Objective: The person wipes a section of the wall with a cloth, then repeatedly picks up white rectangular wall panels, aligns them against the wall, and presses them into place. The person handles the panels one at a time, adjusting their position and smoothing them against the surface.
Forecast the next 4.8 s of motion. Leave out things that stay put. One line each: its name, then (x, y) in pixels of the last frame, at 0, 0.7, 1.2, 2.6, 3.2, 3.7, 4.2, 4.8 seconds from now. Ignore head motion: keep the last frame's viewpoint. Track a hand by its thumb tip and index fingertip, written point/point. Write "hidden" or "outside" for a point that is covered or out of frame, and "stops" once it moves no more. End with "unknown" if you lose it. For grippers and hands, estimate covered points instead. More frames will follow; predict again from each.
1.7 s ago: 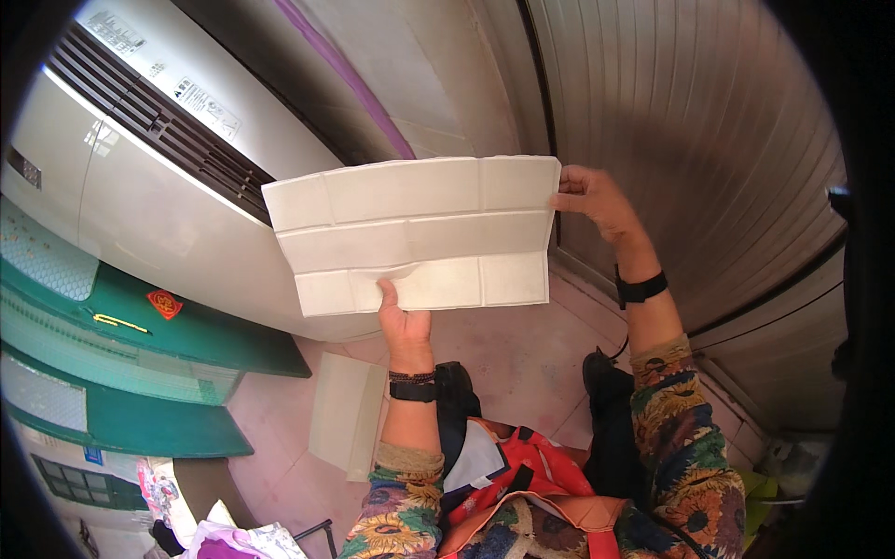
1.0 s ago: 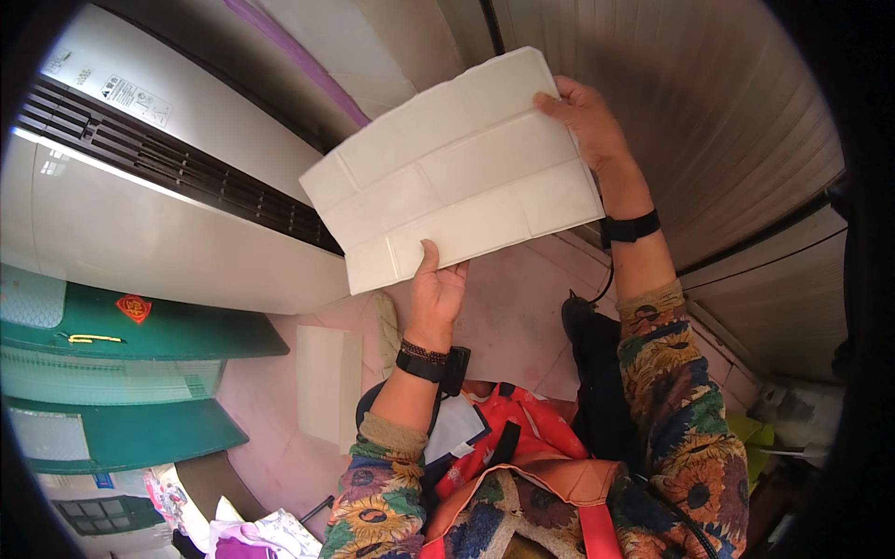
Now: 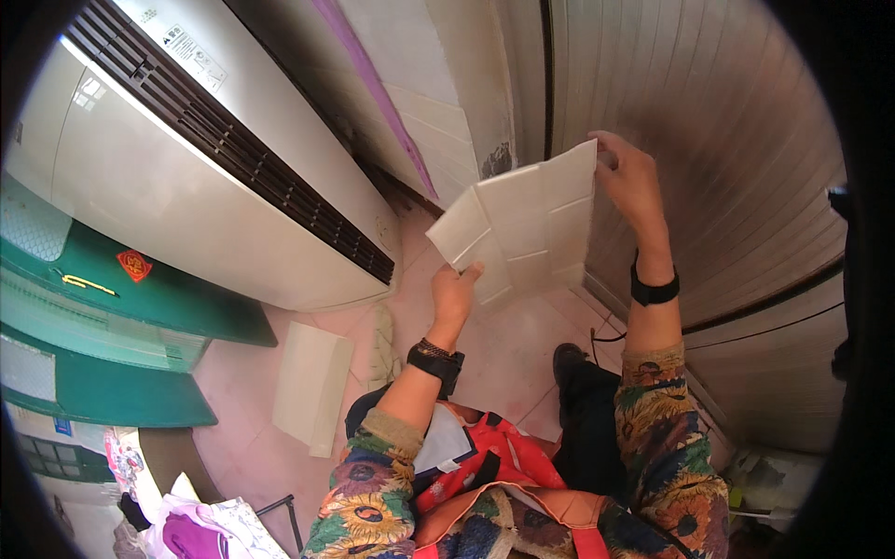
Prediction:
white brick-pattern foam wall panel: (524, 224) (550, 206) (539, 176) (541, 155) (537, 153) (543, 151) (532, 136) (538, 139)
left hand: (475, 265)/(469, 264) (510, 230)/(508, 228) (496, 208)/(495, 204) (493, 198)/(488, 201) (500, 196)/(491, 201) (502, 193)/(488, 196) (499, 170)/(475, 161) (470, 141)/(461, 137)
right hand: (598, 162)/(602, 133) (513, 174)/(522, 160) (506, 140)/(516, 133) (494, 115)/(505, 102) (499, 114)/(509, 102) (501, 114)/(512, 104) (503, 124)/(515, 117) (508, 133)/(526, 126)

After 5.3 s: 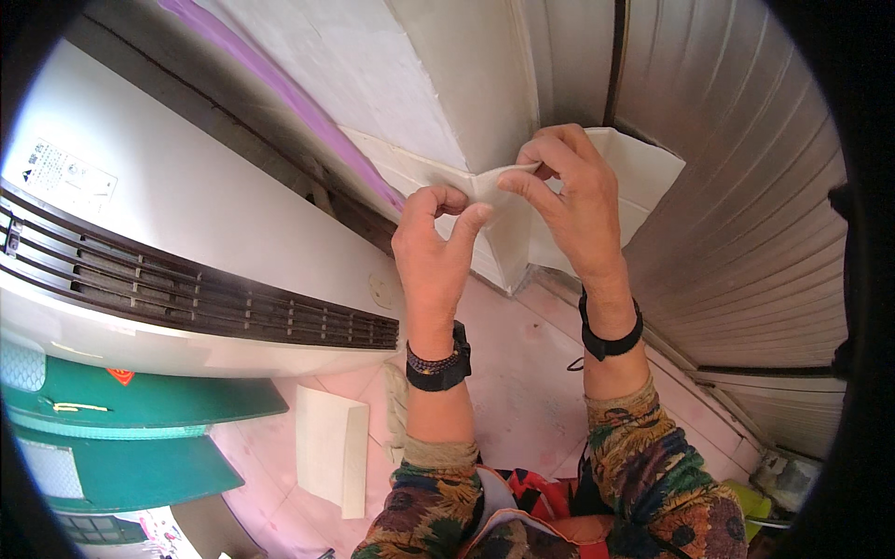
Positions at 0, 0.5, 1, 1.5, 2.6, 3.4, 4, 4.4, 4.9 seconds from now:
white brick-pattern foam wall panel: (562, 205) (565, 201) (576, 204) (561, 202) (573, 196) (580, 200) (585, 187) stops
left hand: (477, 206)/(457, 202) (485, 198)/(459, 200) (477, 195)/(454, 202) (475, 195)/(452, 198) (527, 295)/(516, 289) (518, 280)/(517, 281) (519, 277)/(524, 282) (518, 273)/(526, 272) (520, 274)/(517, 272)
right hand: (504, 179)/(529, 165) (501, 172)/(520, 151) (494, 178)/(515, 151) (481, 216)/(488, 161) (493, 197)/(514, 142) (493, 203)/(516, 143) stops

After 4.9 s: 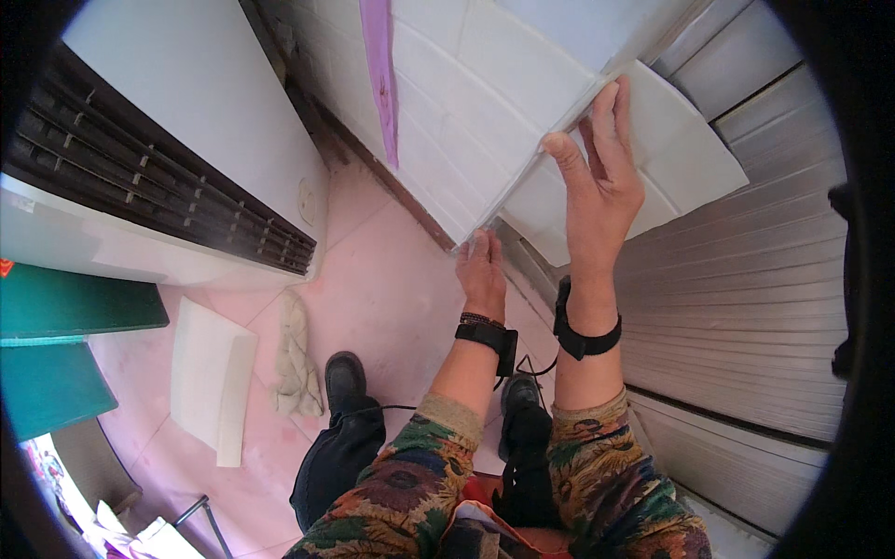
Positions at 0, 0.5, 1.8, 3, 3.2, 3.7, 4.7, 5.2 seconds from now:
left hand: (479, 232)/(472, 230) (480, 234)/(462, 224) (474, 212)/(463, 209) (525, 170)/(526, 143) (540, 174)/(539, 148) (538, 176)/(533, 146) (530, 171)/(523, 151) (535, 180)/(532, 159)
right hand: (545, 135)/(599, 87) (539, 134)/(594, 85) (525, 140)/(573, 86) (560, 140)/(592, 98) (572, 150)/(609, 112) (570, 135)/(617, 98) (581, 113)/(620, 78) (537, 127)/(615, 80)

